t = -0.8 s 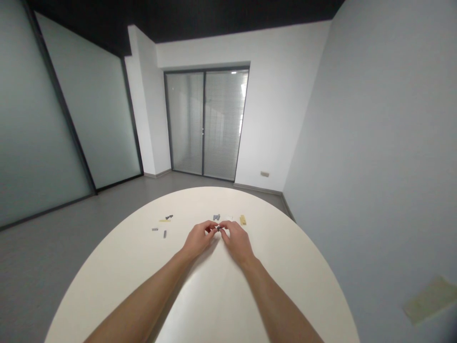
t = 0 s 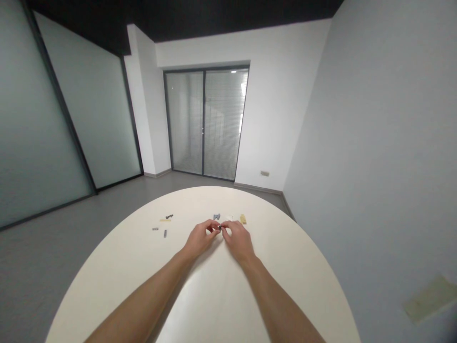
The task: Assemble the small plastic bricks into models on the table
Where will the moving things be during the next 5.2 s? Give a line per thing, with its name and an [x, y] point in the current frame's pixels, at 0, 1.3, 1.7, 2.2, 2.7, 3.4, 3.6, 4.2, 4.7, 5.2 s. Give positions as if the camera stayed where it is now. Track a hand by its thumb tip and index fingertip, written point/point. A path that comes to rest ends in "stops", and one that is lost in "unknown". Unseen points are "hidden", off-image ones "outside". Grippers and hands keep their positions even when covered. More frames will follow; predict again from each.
small dark gray brick: [220, 228] [219, 229] [219, 229] [218, 229] [219, 228] [218, 230] [213, 230] [206, 228] stops
left hand: [219, 231]/[221, 228] [217, 231]/[220, 230] [217, 231]/[220, 230] [215, 230]/[218, 231] [217, 230]/[221, 228] [215, 229]/[218, 229] [210, 230]/[212, 229] [203, 228]/[205, 228] [204, 229]/[208, 225] [202, 232]/[209, 224]
right hand: [224, 228]/[220, 227] [224, 230]/[219, 227] [224, 232]/[218, 227] [221, 233]/[217, 228] [223, 231]/[219, 226] [222, 234]/[218, 228] stops

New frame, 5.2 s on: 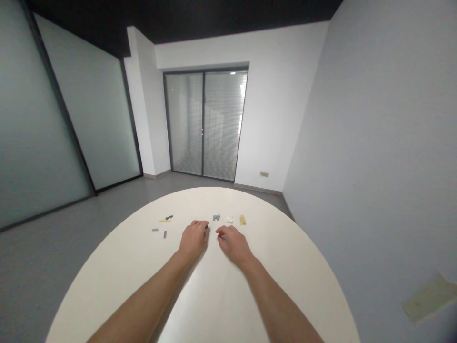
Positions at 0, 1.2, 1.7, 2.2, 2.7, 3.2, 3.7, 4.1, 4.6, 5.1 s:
small dark gray brick: [208, 227] [214, 220] [214, 219] [209, 215] stops
long thin tan brick plate: [165, 221] [165, 221] [165, 221] [165, 221] [165, 221] [166, 222] hidden hidden hidden [217, 236]
left hand: [202, 232]/[209, 225] [212, 227]/[213, 217] [213, 226]/[212, 215] [189, 224]/[183, 216] [186, 224]/[177, 217] [186, 223]/[179, 219] [190, 225]/[185, 221] [207, 233]/[211, 230] [211, 239]/[219, 230] [211, 236]/[216, 230]

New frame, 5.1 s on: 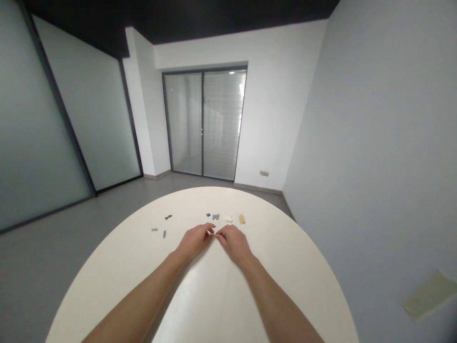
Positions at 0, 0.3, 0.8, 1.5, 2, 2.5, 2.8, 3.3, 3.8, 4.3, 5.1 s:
long thin tan brick plate: [216, 234] [216, 232] [217, 226] stops
left hand: [210, 235]/[216, 229] [209, 234]/[213, 230] [209, 229]/[212, 228] stops
right hand: [218, 235]/[217, 236] [222, 230]/[219, 229] [222, 226]/[220, 225] stops

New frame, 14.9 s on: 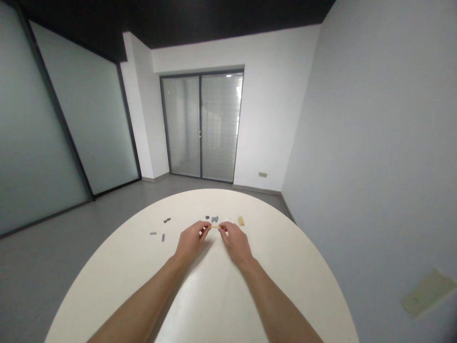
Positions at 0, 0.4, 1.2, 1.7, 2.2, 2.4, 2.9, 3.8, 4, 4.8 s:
right hand: [221, 229]/[219, 227] [222, 229]/[220, 229] [218, 234]/[218, 235] [217, 237]/[217, 238] [215, 239]/[214, 231] [215, 239]/[212, 227] [214, 242]/[212, 227] [217, 239]/[214, 226] [217, 238]/[215, 225] [216, 238]/[215, 237]

